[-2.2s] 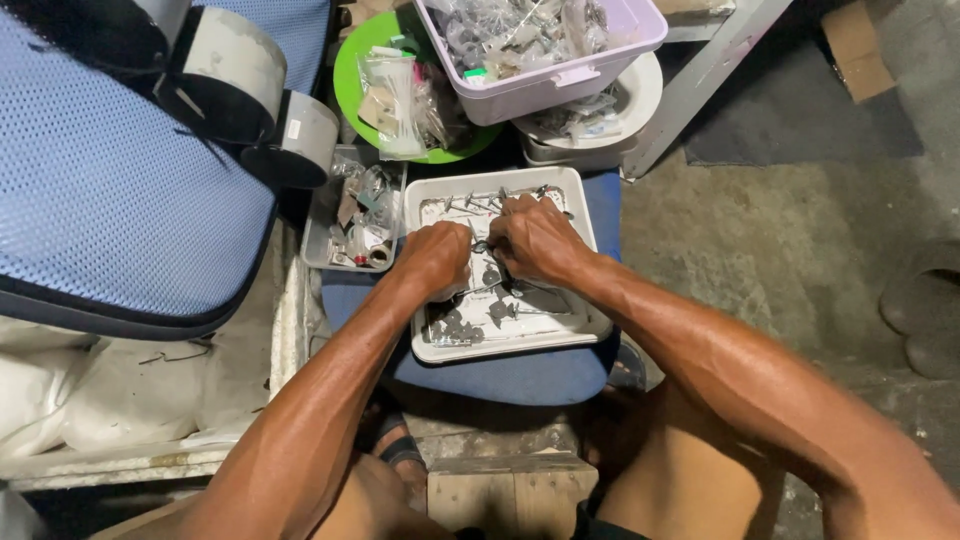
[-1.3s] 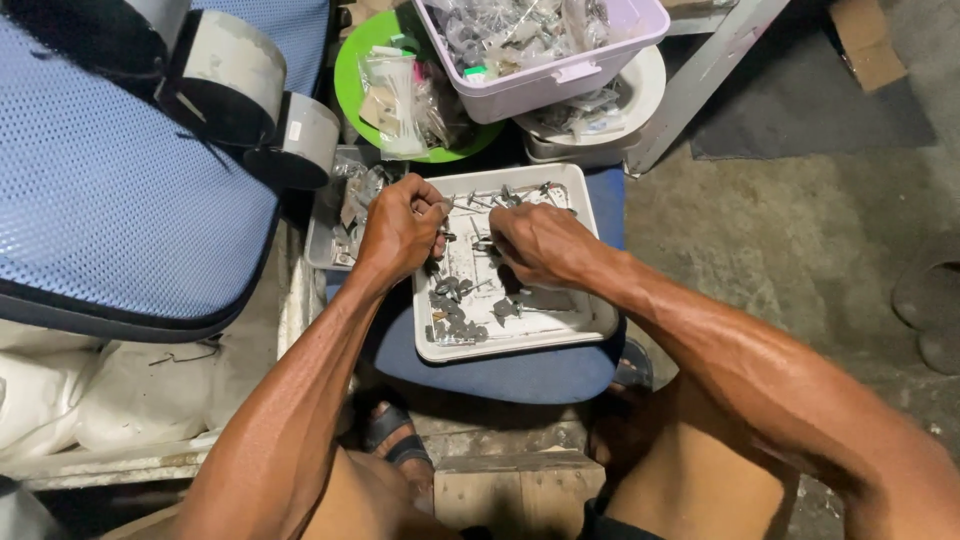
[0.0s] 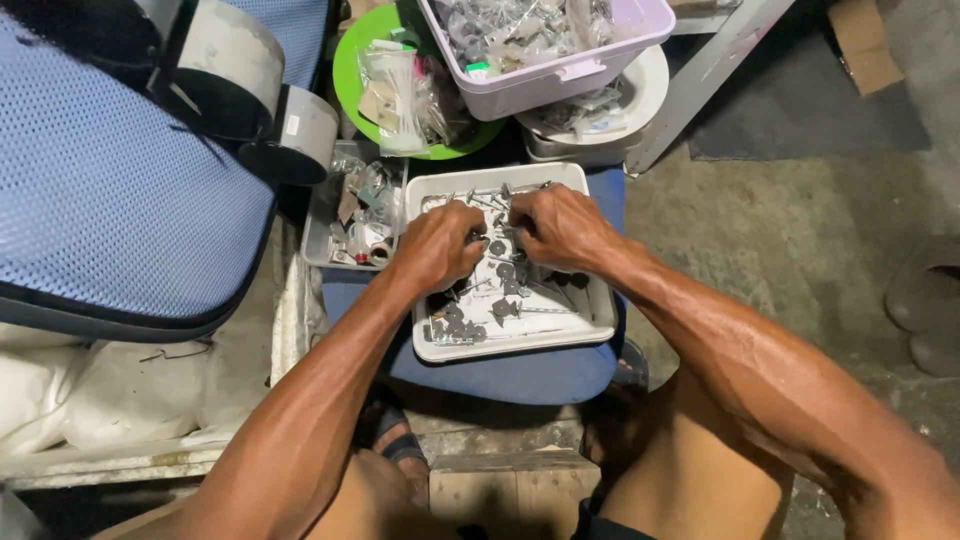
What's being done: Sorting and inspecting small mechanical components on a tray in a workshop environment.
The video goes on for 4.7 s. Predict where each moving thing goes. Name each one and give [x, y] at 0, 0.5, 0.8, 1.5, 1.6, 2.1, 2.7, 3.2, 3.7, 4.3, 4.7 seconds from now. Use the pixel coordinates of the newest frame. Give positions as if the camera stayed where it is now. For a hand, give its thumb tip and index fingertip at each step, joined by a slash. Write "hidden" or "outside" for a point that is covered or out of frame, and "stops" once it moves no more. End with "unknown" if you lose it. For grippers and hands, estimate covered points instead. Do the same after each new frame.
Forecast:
silver roofing nail: hidden hidden hidden hidden hidden hidden hidden [482, 191] [482, 172] [490, 172] [501, 186]
left hand: [475, 247]/[481, 238] [489, 248]/[495, 243] [479, 223]/[485, 217] [476, 209]/[486, 199] [478, 210]/[489, 201] [478, 207]/[487, 198] [417, 165]/[431, 155] [454, 177]/[455, 173] [480, 161]/[470, 161] [497, 178]/[485, 174] [496, 198]/[495, 189]
right hand: [526, 232]/[519, 235] [536, 230]/[530, 227] [526, 221]/[520, 220] [505, 210]/[505, 210] [504, 210]/[505, 211] [491, 210]/[493, 200] [485, 224]/[485, 218] [495, 200]/[484, 189] [496, 171]/[492, 172] [512, 168]/[499, 170] [517, 190]/[511, 187]

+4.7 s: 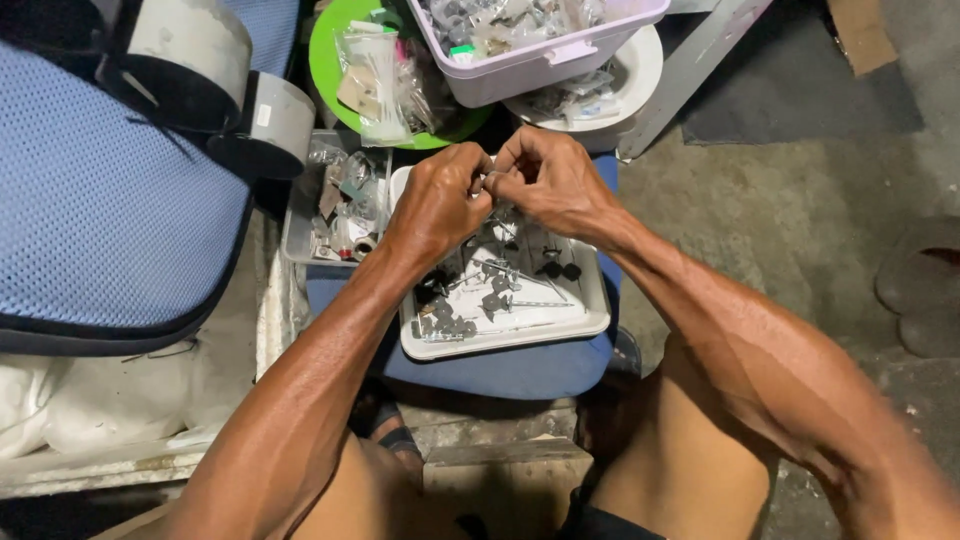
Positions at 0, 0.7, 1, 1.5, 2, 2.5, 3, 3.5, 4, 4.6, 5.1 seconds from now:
silver roofing nail: [489, 177] [522, 181] [508, 207] hidden hidden hidden hidden hidden hidden hidden hidden
silver roofing nail: hidden hidden hidden hidden [443, 262] [488, 170] [476, 183] [516, 224] hidden hidden hidden
silver roofing nail: hidden hidden hidden hidden hidden hidden hidden hidden hidden [512, 179] [493, 163]
left hand: [485, 190]/[484, 180] [445, 227]/[456, 223] [439, 204]/[454, 186] [418, 188]/[436, 179] [385, 108]/[469, 124] [445, 161]/[450, 158] [468, 180]/[466, 179] [445, 148]/[461, 159] [475, 142]/[537, 195] [510, 184]/[505, 176] [474, 180]/[484, 180]
right hand: [506, 182]/[499, 179] [519, 183]/[521, 177] [517, 216]/[513, 210] [477, 266]/[477, 262] [463, 275]/[451, 263] [500, 166]/[497, 171] [483, 172]/[485, 175] [524, 224]/[522, 221] [523, 225]/[526, 217] [515, 193]/[517, 186] [506, 160]/[502, 144]

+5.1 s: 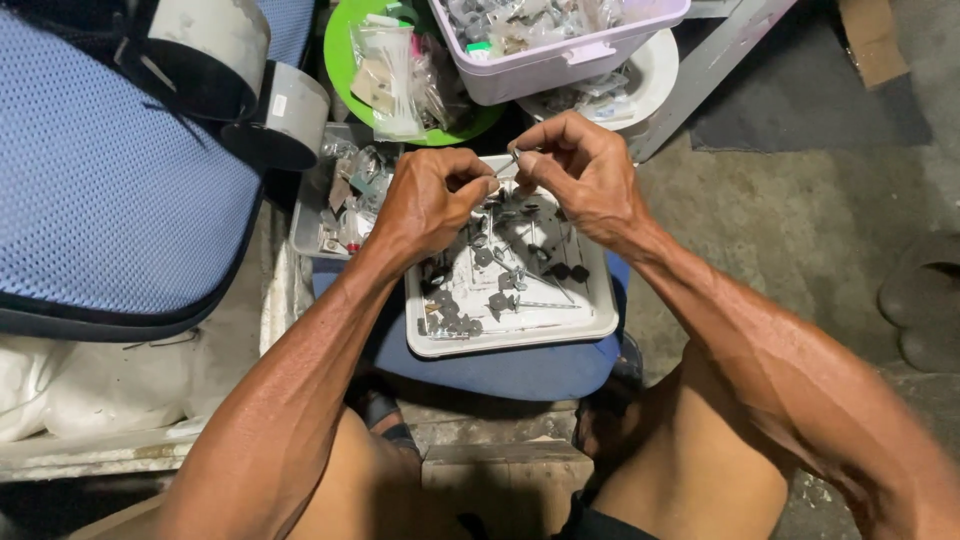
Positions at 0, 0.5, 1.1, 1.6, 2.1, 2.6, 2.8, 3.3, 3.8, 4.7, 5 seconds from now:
silver roofing nail: [507, 164] [496, 192] [500, 202] [511, 214] hidden hidden hidden hidden hidden hidden hidden
silver roofing nail: hidden hidden hidden hidden hidden hidden hidden [511, 192] [532, 198] [520, 187] [515, 185]
left hand: [487, 180]/[497, 180] [489, 205]/[492, 209] [462, 223]/[454, 216] [473, 210]/[472, 197] [470, 219]/[469, 229] [471, 223]/[477, 217] [464, 212]/[474, 208] [503, 196]/[508, 191] [471, 191]/[477, 177] [511, 205]/[518, 201] [495, 199]/[505, 203]
right hand: [521, 160]/[517, 145] [512, 201]/[504, 188] [515, 200]/[515, 198] [525, 208]/[528, 210] [521, 195]/[517, 186] [573, 284]/[565, 267] [572, 276]/[562, 268] [523, 191]/[517, 185] [545, 214]/[542, 203] [523, 171]/[529, 166] [531, 170]/[526, 168]

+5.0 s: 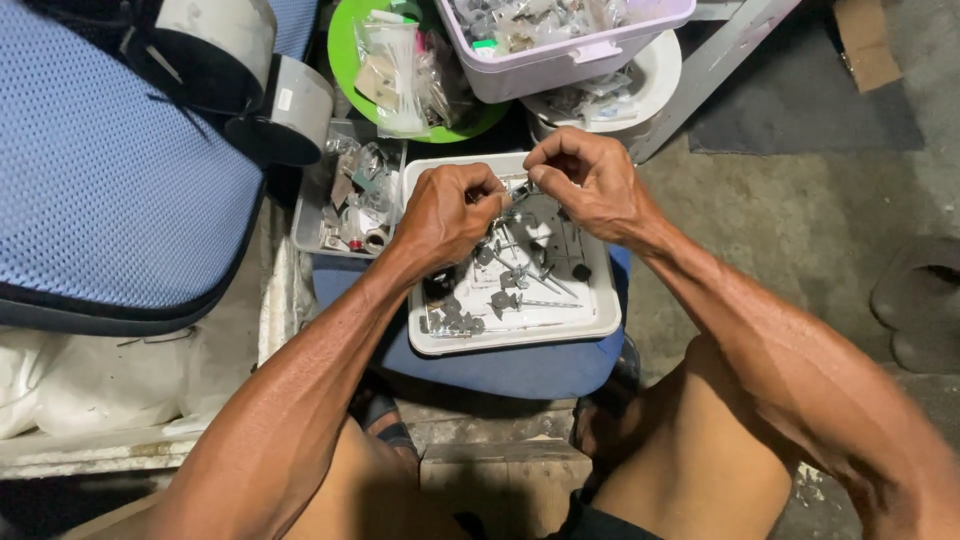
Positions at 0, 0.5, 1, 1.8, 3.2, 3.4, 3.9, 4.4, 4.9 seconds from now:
silver roofing nail: [519, 185] [522, 201] [532, 176] [516, 192] [565, 207] hidden hidden hidden hidden
silver roofing nail: hidden hidden hidden [538, 283] [538, 283] [538, 283] [538, 283] [516, 275] [554, 224]
left hand: [499, 198]/[509, 202] [501, 204]/[507, 210] [494, 188]/[499, 194] [503, 199]/[510, 205] [479, 219]/[479, 217] [478, 221]/[475, 222] [494, 230]/[495, 225] [460, 218]/[464, 220] [477, 263]/[471, 258]
right hand: [535, 169]/[530, 167] [544, 198]/[536, 193] [541, 174]/[537, 160] [527, 196]/[523, 189] [578, 218]/[567, 207] [576, 215]/[571, 202] [559, 203]/[562, 201] [534, 291]/[526, 285] [564, 229]/[547, 222]

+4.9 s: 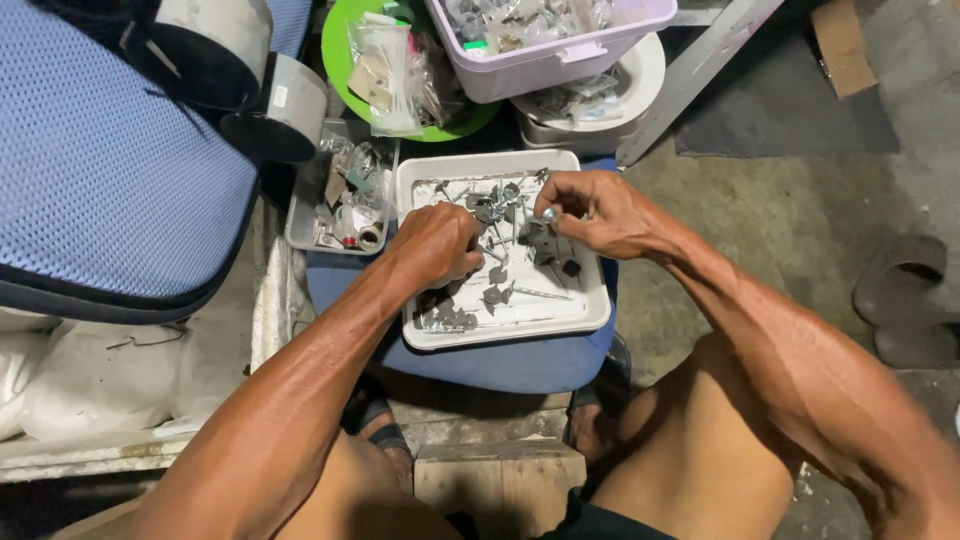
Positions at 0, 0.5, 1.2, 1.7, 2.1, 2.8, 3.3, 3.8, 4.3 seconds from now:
long twisted roofing nail: [537, 294] [537, 294] [537, 294] [537, 294] [518, 290] [545, 199] hidden hidden hidden
silver roofing nail: [546, 218] [532, 233] [509, 223] [520, 207] hidden hidden hidden hidden hidden
left hand: [470, 259]/[465, 254] [472, 233]/[474, 236] [477, 227]/[481, 224] [495, 243]/[504, 243] [486, 306]/[486, 297] [463, 228]/[462, 234] stops
right hand: [556, 222]/[539, 216] [536, 234]/[526, 230] [522, 235]/[510, 220] [528, 209]/[517, 196] [534, 300]/[528, 286] [554, 214]/[547, 210] [542, 238]/[534, 235] [537, 212]/[525, 209] [534, 240]/[526, 229]

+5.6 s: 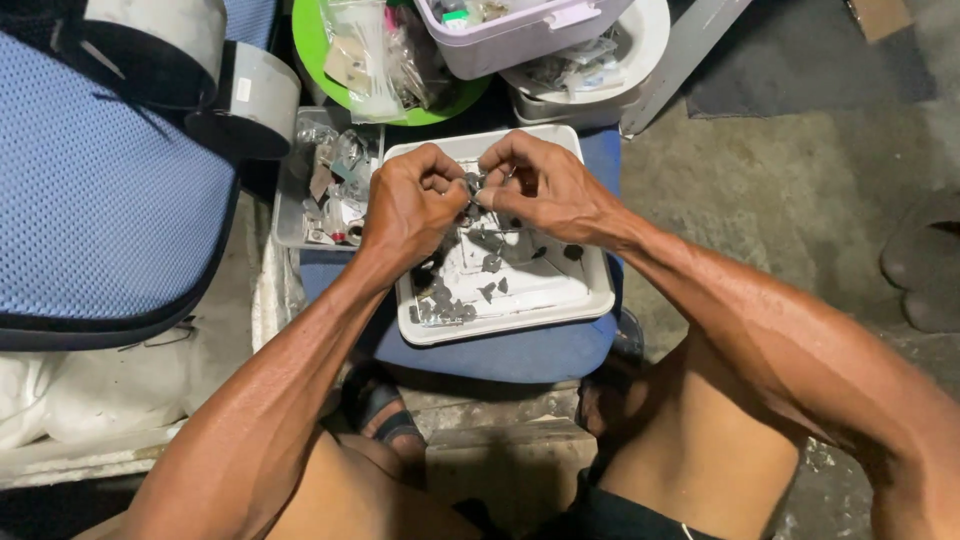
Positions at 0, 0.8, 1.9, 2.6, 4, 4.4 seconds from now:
silver roofing nail: hidden hidden [545, 173] [551, 136] [492, 195] [498, 176]
left hand: [457, 188]/[461, 183] [431, 213]/[440, 214] [559, 262]/[551, 255] [550, 209]/[552, 213] [476, 185]/[484, 182] [475, 166]/[478, 162]
right hand: [487, 200]/[481, 173] [502, 220]/[493, 217] [556, 176]/[556, 172] [569, 143]/[560, 135] [506, 201]/[503, 197] [518, 175]/[513, 170]

